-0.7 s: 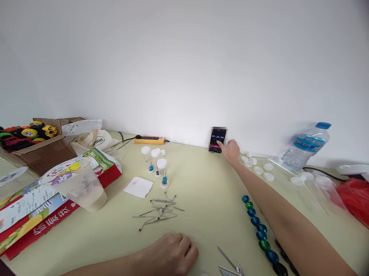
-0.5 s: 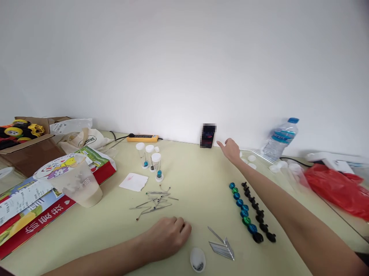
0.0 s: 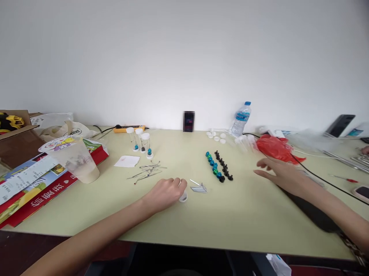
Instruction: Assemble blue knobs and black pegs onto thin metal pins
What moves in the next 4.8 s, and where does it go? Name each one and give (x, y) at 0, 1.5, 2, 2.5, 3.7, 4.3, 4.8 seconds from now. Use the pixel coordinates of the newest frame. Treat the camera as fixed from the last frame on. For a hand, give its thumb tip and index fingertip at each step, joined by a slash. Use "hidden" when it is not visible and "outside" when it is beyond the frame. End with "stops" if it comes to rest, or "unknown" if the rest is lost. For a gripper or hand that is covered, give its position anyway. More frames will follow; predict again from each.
black smartphone with cable: (308, 210) hidden hidden hidden (280, 217) (282, 219) (284, 221)
left hand: (176, 186)/(179, 188) (187, 230)/(187, 231) (220, 245)/(221, 242) (263, 218)/(257, 215) (263, 197)/(261, 200) (273, 201)/(259, 175) (267, 198)/(259, 178)
right hand: (256, 170)/(260, 168) (203, 133)/(194, 128) unknown

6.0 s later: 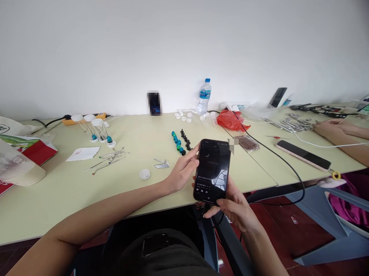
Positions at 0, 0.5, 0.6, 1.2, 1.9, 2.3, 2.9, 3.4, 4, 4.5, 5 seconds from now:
left hand: (201, 157)/(209, 145) (197, 145)/(197, 161) (194, 144)/(197, 162) (200, 149)/(193, 159) (199, 152)/(209, 151) (199, 166)/(201, 144) (206, 177)/(195, 145) (213, 196)/(199, 148) (211, 192)/(199, 148) (207, 186)/(200, 148) (207, 181)/(197, 146)
right hand: (217, 199)/(218, 163) (213, 201)/(214, 165) (213, 201)/(215, 165) (212, 201)/(214, 167) (220, 205)/(215, 166) (218, 195)/(214, 167) (224, 199)/(216, 166) (222, 197)/(220, 164) (221, 185)/(220, 165) (219, 185)/(222, 162) (219, 189)/(218, 162)

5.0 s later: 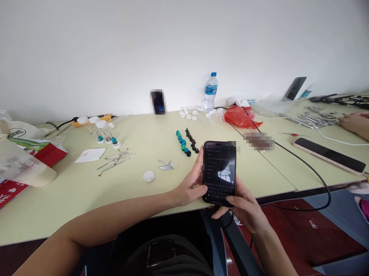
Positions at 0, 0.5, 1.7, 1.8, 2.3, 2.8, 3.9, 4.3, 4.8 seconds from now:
left hand: (214, 187)/(202, 148) (213, 187)/(202, 147) (214, 185)/(200, 147) (214, 185)/(201, 147) (209, 177)/(203, 148) (209, 172)/(200, 145) (201, 163)/(201, 144) stops

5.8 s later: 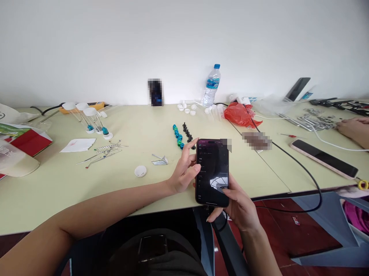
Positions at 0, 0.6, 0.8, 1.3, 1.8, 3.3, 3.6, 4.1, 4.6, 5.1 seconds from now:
left hand: (202, 165)/(198, 139) (202, 158)/(200, 140) (201, 159)/(200, 141) (203, 161)/(200, 142) (206, 165)/(201, 142) (200, 167)/(199, 141) (201, 162)/(199, 144) (202, 159)/(198, 145) (200, 153)/(199, 144) (203, 154)/(198, 145)

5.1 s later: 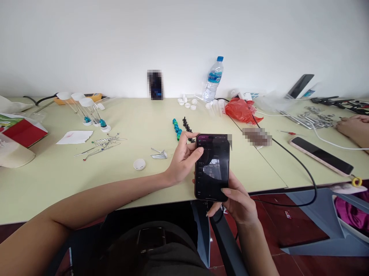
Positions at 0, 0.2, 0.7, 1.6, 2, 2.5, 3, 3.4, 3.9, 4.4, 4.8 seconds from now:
left hand: (204, 148)/(199, 139) (204, 148)/(199, 139) (196, 146)/(201, 137) (204, 166)/(198, 133) (208, 171)/(199, 133) (206, 168)/(200, 132) (199, 149)/(199, 136) (199, 138)/(198, 138) (201, 139)/(197, 138) (202, 139)/(198, 137) (205, 152)/(199, 138)

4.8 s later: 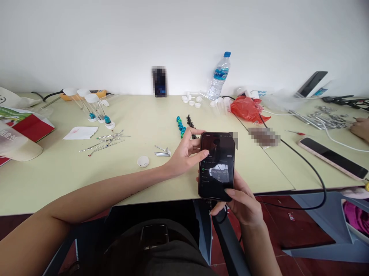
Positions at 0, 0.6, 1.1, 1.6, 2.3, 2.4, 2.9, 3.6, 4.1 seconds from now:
left hand: (210, 151)/(204, 136) (213, 166)/(208, 131) (205, 163)/(206, 130) (209, 171)/(207, 129) (210, 168)/(206, 129) (211, 168)/(206, 129) (207, 165)/(205, 129) (204, 148)/(204, 135) (202, 138)/(202, 136)

